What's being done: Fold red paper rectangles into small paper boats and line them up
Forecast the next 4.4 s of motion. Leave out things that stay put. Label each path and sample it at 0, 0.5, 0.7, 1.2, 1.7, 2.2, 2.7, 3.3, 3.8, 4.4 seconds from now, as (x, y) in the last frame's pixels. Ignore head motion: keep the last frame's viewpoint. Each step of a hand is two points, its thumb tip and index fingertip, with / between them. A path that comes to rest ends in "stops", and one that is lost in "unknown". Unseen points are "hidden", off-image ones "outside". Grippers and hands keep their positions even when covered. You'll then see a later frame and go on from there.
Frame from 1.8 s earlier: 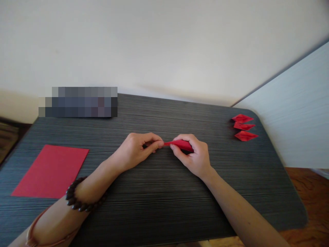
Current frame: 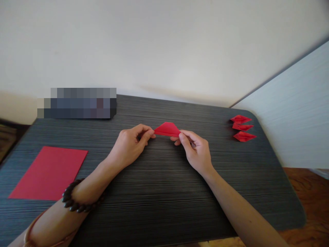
folded red paper boat: (168, 130) (167, 131) (167, 132) (167, 129) (165, 138) (164, 138) (164, 140) (164, 142) (166, 147) (163, 149)
left hand: (154, 132)/(153, 135) (155, 133)/(155, 139) (156, 135)/(154, 140) (161, 139)/(160, 125) (158, 136)/(161, 129) (160, 142)/(163, 126) (162, 145)/(165, 131) (161, 144)/(165, 130) (161, 146)/(168, 133) (157, 144)/(162, 135)
right hand: (181, 136)/(175, 132) (179, 137)/(175, 129) (179, 137)/(175, 129) (181, 136)/(176, 129) (172, 149)/(169, 135) (170, 152)/(169, 134) (168, 154)/(166, 138) (171, 149)/(166, 141) (171, 147)/(171, 151) (170, 147)/(171, 153)

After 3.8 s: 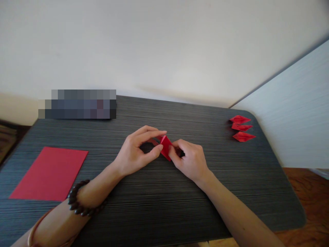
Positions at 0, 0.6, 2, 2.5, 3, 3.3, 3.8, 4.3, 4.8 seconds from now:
right hand: (170, 147)/(171, 151) (170, 147)/(171, 153) (170, 148)/(167, 140) (172, 147)/(164, 142) (175, 148)/(163, 141) (174, 149)/(162, 143) (171, 148)/(165, 138) (170, 148)/(167, 133) (169, 148)/(166, 135)

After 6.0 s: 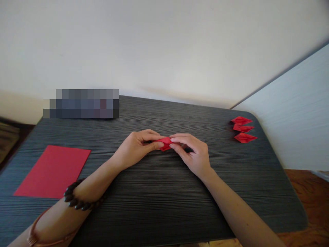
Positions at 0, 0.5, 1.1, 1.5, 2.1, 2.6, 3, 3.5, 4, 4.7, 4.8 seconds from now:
folded red paper boat: (166, 143) (167, 143) (165, 143) (165, 144) (165, 144) (165, 146) (167, 151) (166, 149) (164, 143) (164, 146) (165, 147)
left hand: (164, 144)/(169, 140) (167, 145)/(171, 141) (168, 147)/(169, 143) (168, 148)/(170, 144) (167, 147)/(170, 144) (168, 148)/(170, 146) (167, 145)/(171, 146) (165, 141)/(168, 143) (166, 149)/(166, 149) (164, 140)/(167, 141) (165, 140)/(167, 142)
right hand: (173, 146)/(170, 142) (171, 146)/(170, 144) (171, 148)/(169, 145) (172, 146)/(170, 146) (170, 148)/(171, 148) (172, 146)/(176, 143) (171, 146)/(176, 141) (171, 145)/(175, 139) (173, 143)/(176, 139) (173, 146)/(172, 152) (173, 146)/(173, 153)

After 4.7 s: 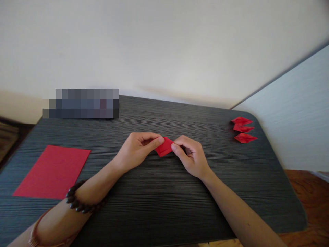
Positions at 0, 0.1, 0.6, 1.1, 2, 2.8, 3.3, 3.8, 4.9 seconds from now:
left hand: (164, 140)/(167, 141) (165, 140)/(167, 143) (165, 141)/(166, 142) (169, 151)/(167, 151) (168, 155)/(166, 154) (166, 147)/(167, 135) (163, 152)/(167, 146) (163, 149)/(166, 145) (160, 144)/(163, 142)
right hand: (173, 147)/(172, 152) (174, 147)/(173, 153) (172, 148)/(172, 154) (175, 145)/(174, 152) (174, 147)/(174, 154) (177, 144)/(177, 154) (178, 145)/(173, 138) (175, 151)/(170, 143) (171, 145)/(170, 144)

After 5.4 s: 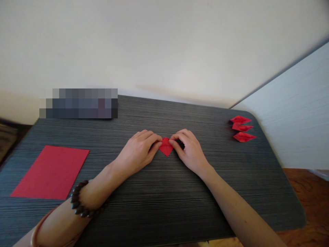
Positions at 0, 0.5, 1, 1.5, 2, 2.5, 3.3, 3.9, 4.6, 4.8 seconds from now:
left hand: (161, 144)/(162, 143) (160, 142)/(160, 140) (160, 143)/(165, 140) (160, 143)/(166, 138) (161, 144)/(164, 140) (161, 144)/(164, 141) (158, 145)/(165, 141) (160, 146)/(165, 141) (161, 152)/(167, 141) (162, 146)/(166, 139)
right hand: (171, 141)/(170, 142) (172, 141)/(172, 143) (173, 141)/(171, 141) (176, 142)/(173, 138) (170, 143)/(172, 138) (174, 142)/(172, 138) (177, 142)/(172, 138) (172, 144)/(171, 137) (181, 146)/(172, 137) (176, 151)/(166, 140)

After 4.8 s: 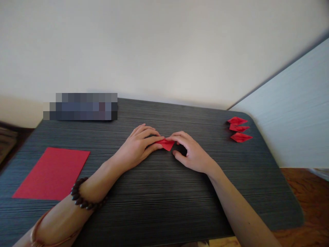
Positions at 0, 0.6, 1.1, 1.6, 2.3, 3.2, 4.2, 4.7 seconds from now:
folded red paper boat: (167, 144) (164, 145) (163, 147) (163, 150) (162, 151) (162, 149) (163, 148) (163, 146)
left hand: (161, 146)/(165, 140) (159, 145)/(164, 138) (159, 145)/(161, 143) (158, 147)/(162, 147) (152, 148)/(159, 150) (162, 152)/(156, 148) (161, 148)/(162, 146) (163, 146)/(164, 142)
right hand: (175, 151)/(165, 141) (171, 145)/(167, 141) (169, 146)/(169, 145) (173, 147)/(165, 146) (172, 152)/(160, 151) (166, 143)/(169, 141) (169, 147)/(169, 145) (169, 147)/(168, 148)

